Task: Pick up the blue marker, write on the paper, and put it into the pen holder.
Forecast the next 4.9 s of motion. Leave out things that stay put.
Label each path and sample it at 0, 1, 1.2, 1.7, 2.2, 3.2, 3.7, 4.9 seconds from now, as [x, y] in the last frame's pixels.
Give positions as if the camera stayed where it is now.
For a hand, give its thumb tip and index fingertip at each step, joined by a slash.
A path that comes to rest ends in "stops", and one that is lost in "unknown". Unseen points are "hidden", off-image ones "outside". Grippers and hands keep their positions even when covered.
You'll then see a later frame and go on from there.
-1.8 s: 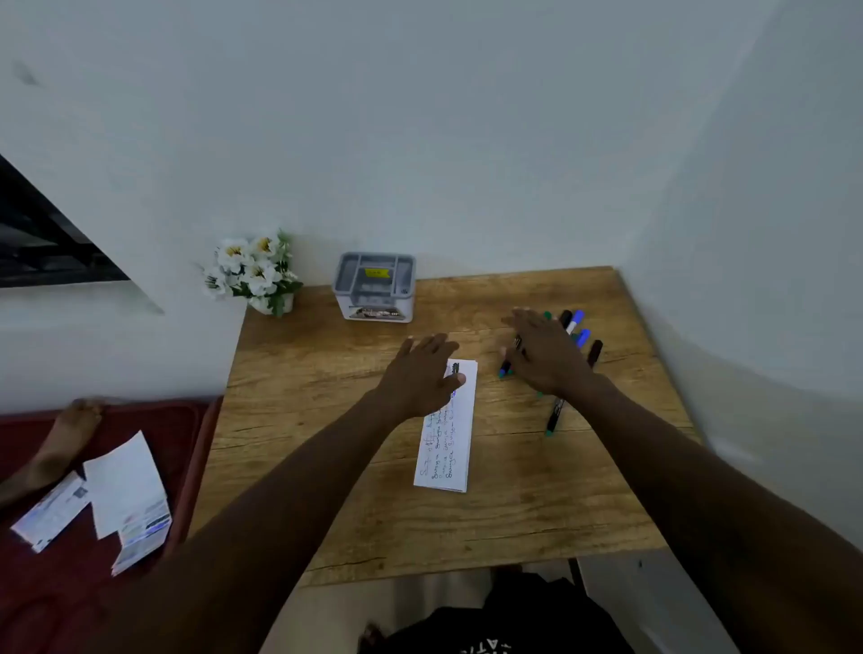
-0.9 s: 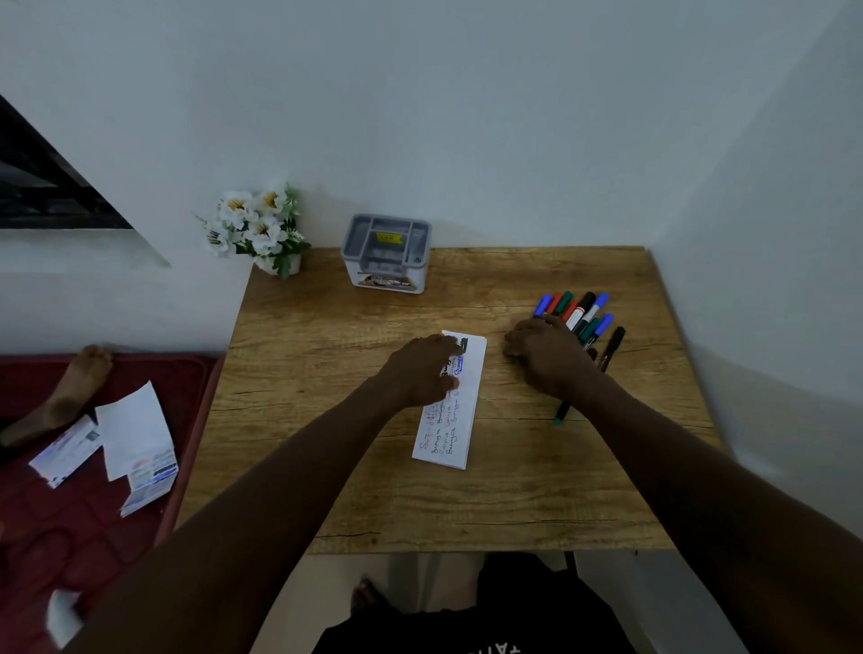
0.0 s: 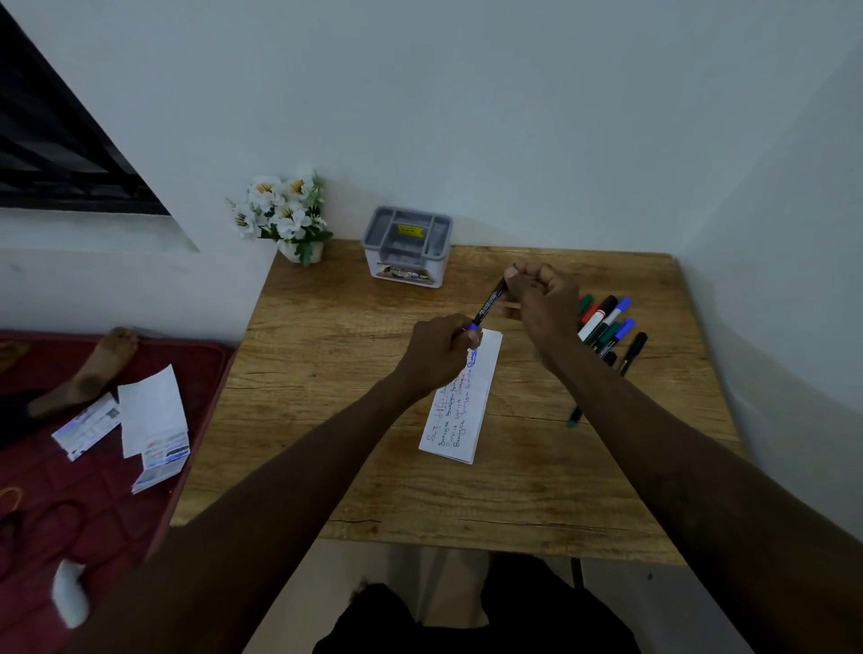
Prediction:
blue-capped marker: [488, 305] [512, 336] [510, 341] [528, 358] [517, 378] [502, 404] [503, 400] [504, 391]
left hand: [471, 331]/[472, 342] [479, 330]/[469, 357] [477, 336]/[457, 361] [450, 386]/[452, 373] [463, 408]/[460, 385] [460, 416]/[462, 371] [461, 414]/[460, 373] [457, 413]/[454, 367]
right hand: [508, 273]/[509, 279] [476, 321]/[471, 357] [479, 327]/[474, 353] [494, 346]/[485, 354] [484, 390]/[485, 383] [473, 418]/[474, 419] [475, 413]/[477, 416] [476, 404]/[478, 407]

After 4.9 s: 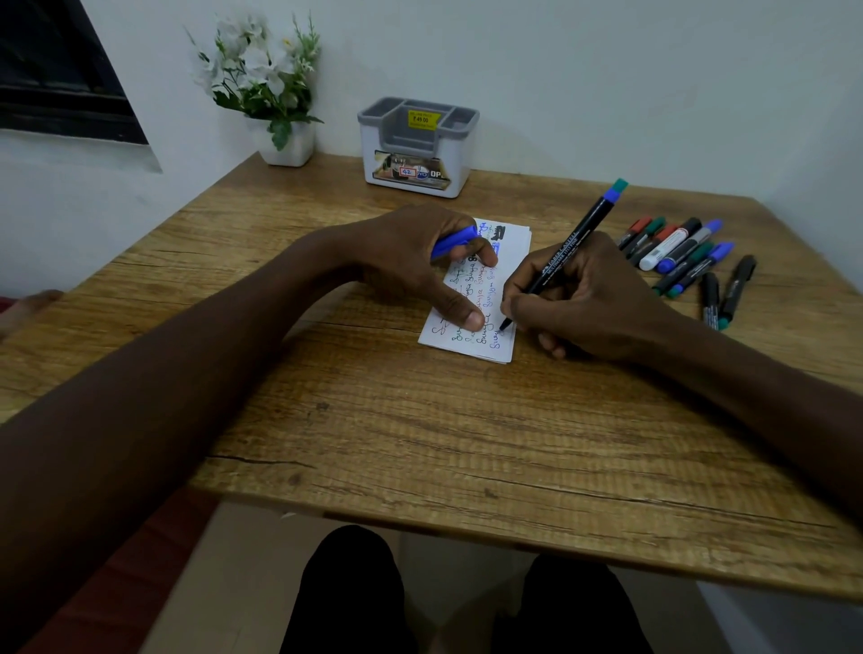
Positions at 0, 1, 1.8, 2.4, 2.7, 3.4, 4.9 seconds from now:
blue-capped marker: [565, 252] [594, 221] [558, 231] [546, 236] [499, 204] [399, 63] [456, 86]
left hand: [477, 315]/[474, 268] [490, 209]/[492, 260] [493, 247]/[505, 237] [501, 231]/[506, 229] [480, 198]/[474, 184] [375, 69]/[368, 50] [449, 140]/[436, 132]
right hand: [511, 297]/[513, 306] [521, 246]/[534, 243] [558, 223]/[544, 232] [533, 237]/[530, 235] [538, 223]/[528, 218] [513, 257]/[510, 248] [506, 261]/[506, 252]

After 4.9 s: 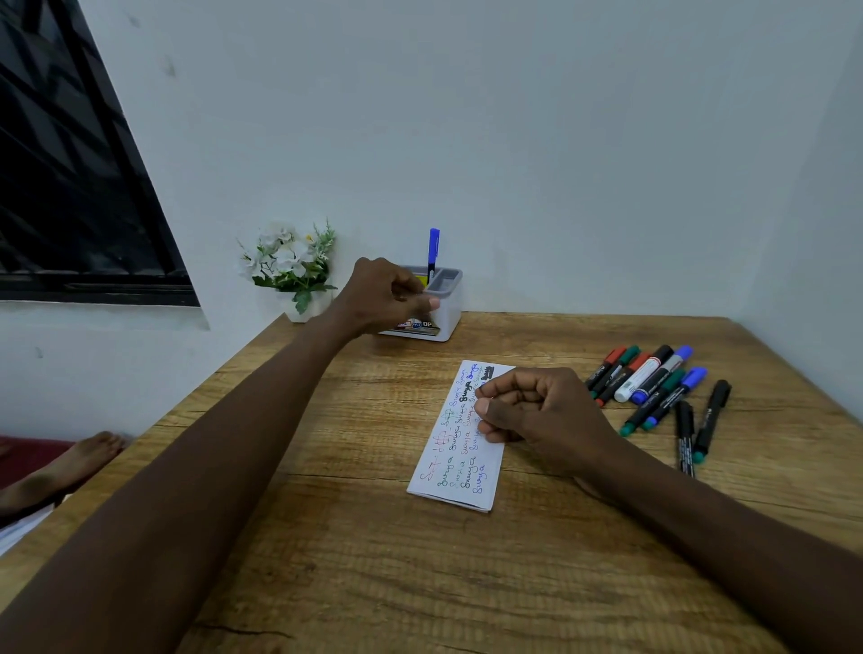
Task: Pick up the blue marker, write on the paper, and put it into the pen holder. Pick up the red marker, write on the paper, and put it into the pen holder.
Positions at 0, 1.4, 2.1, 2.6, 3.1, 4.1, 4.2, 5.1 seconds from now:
red-capped marker: [603, 369] hidden hidden [574, 367] [541, 356] [527, 379] [525, 384] [550, 387]
folded white paper with writing: [465, 433] [465, 433] [465, 433] [465, 433] [465, 433] [465, 433] [465, 433] [484, 449]
left hand: [433, 302]/[423, 294] [523, 366]/[518, 379] [567, 387]/[546, 387] [556, 359]/[544, 365] [516, 343]/[511, 349] [486, 375]/[477, 402] [468, 374]/[457, 404] [485, 447]/[461, 416]
right hand: [480, 409]/[481, 400] [530, 359]/[528, 356] [571, 352]/[567, 350] [584, 347]/[576, 345] [542, 361]/[540, 342] [499, 353]/[491, 404] [497, 355]/[480, 397] [513, 426]/[515, 430]

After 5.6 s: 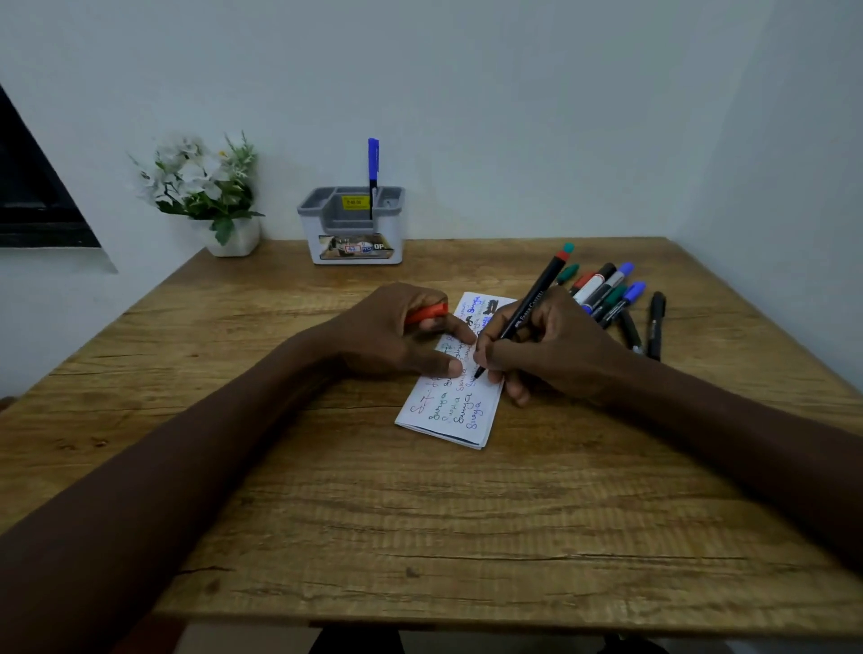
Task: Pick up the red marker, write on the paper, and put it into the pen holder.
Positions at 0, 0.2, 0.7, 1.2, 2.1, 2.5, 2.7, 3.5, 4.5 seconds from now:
left hand: [458, 373]/[427, 339] [458, 370]/[444, 349] [451, 371]/[439, 344] [452, 374]/[423, 350] [453, 372]/[423, 347] [453, 369]/[435, 350] [448, 368]/[433, 346] [448, 372]/[422, 348] [458, 366]/[440, 348]

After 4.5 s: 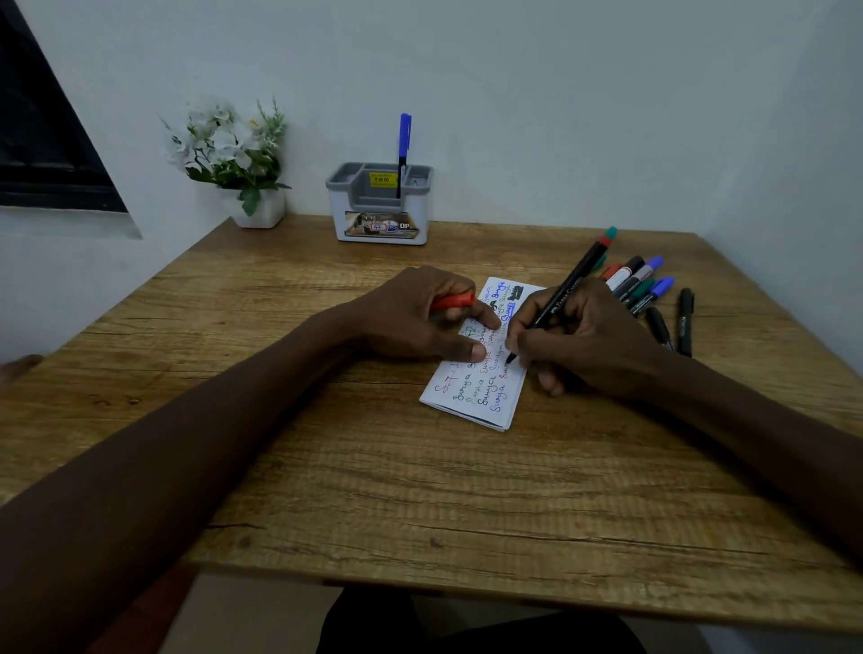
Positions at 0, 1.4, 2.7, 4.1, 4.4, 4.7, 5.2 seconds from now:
red-capped marker: [564, 293] [540, 289] [382, 151] [419, 148] [430, 157] stops
left hand: [484, 350]/[465, 331] [470, 291]/[482, 295] [363, 138]/[351, 126] [424, 139]/[415, 136] [416, 152]/[412, 143] [417, 160]/[421, 151] [477, 185]/[477, 174]
right hand: [516, 332]/[518, 340] [526, 291]/[523, 291] [493, 317]/[490, 293] [493, 320]/[493, 303] stops

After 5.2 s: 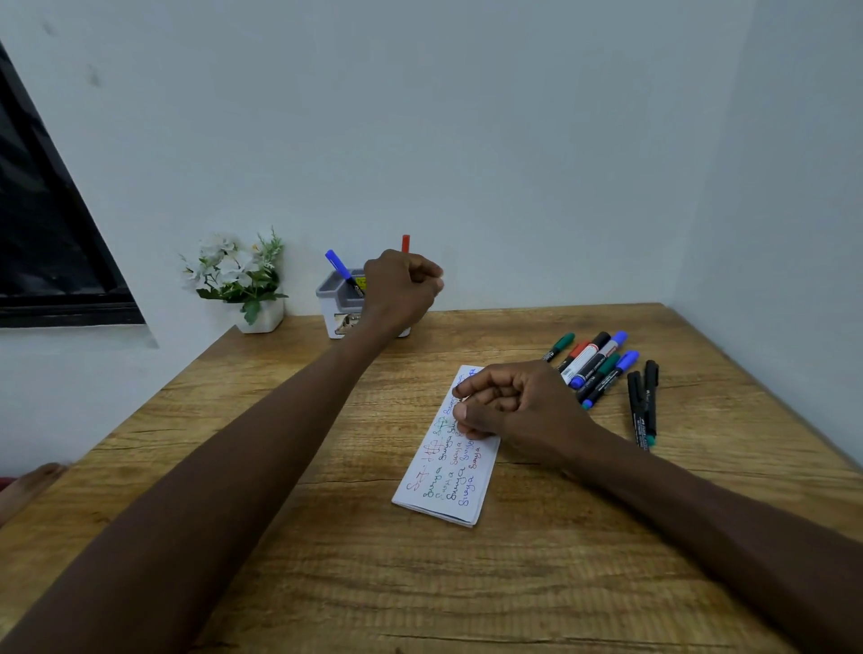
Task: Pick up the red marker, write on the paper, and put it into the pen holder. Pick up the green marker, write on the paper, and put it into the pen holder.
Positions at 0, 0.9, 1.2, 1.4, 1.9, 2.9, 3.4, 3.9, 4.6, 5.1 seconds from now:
green-capped marker: [552, 353] [563, 342] [523, 333] [486, 311] [520, 384] [515, 389] [505, 391] [488, 403] stops
folded white paper with writing: [452, 445] [452, 445] [468, 449] [463, 448] [463, 448] [463, 448] [434, 464] stops
left hand: [444, 285]/[444, 276] [564, 351]/[542, 340] [527, 320]/[518, 318] [478, 290]/[480, 290] [485, 385]/[488, 391] [462, 400]/[462, 399] [440, 441]/[457, 409] stops
right hand: [462, 411]/[460, 395] [467, 416]/[466, 410] [465, 411]/[461, 396] [462, 410]/[461, 397] [497, 340]/[497, 400] [497, 348]/[470, 375] [473, 420]/[478, 424] [463, 433]/[467, 435] [465, 435]/[468, 436] [464, 427]/[469, 432]

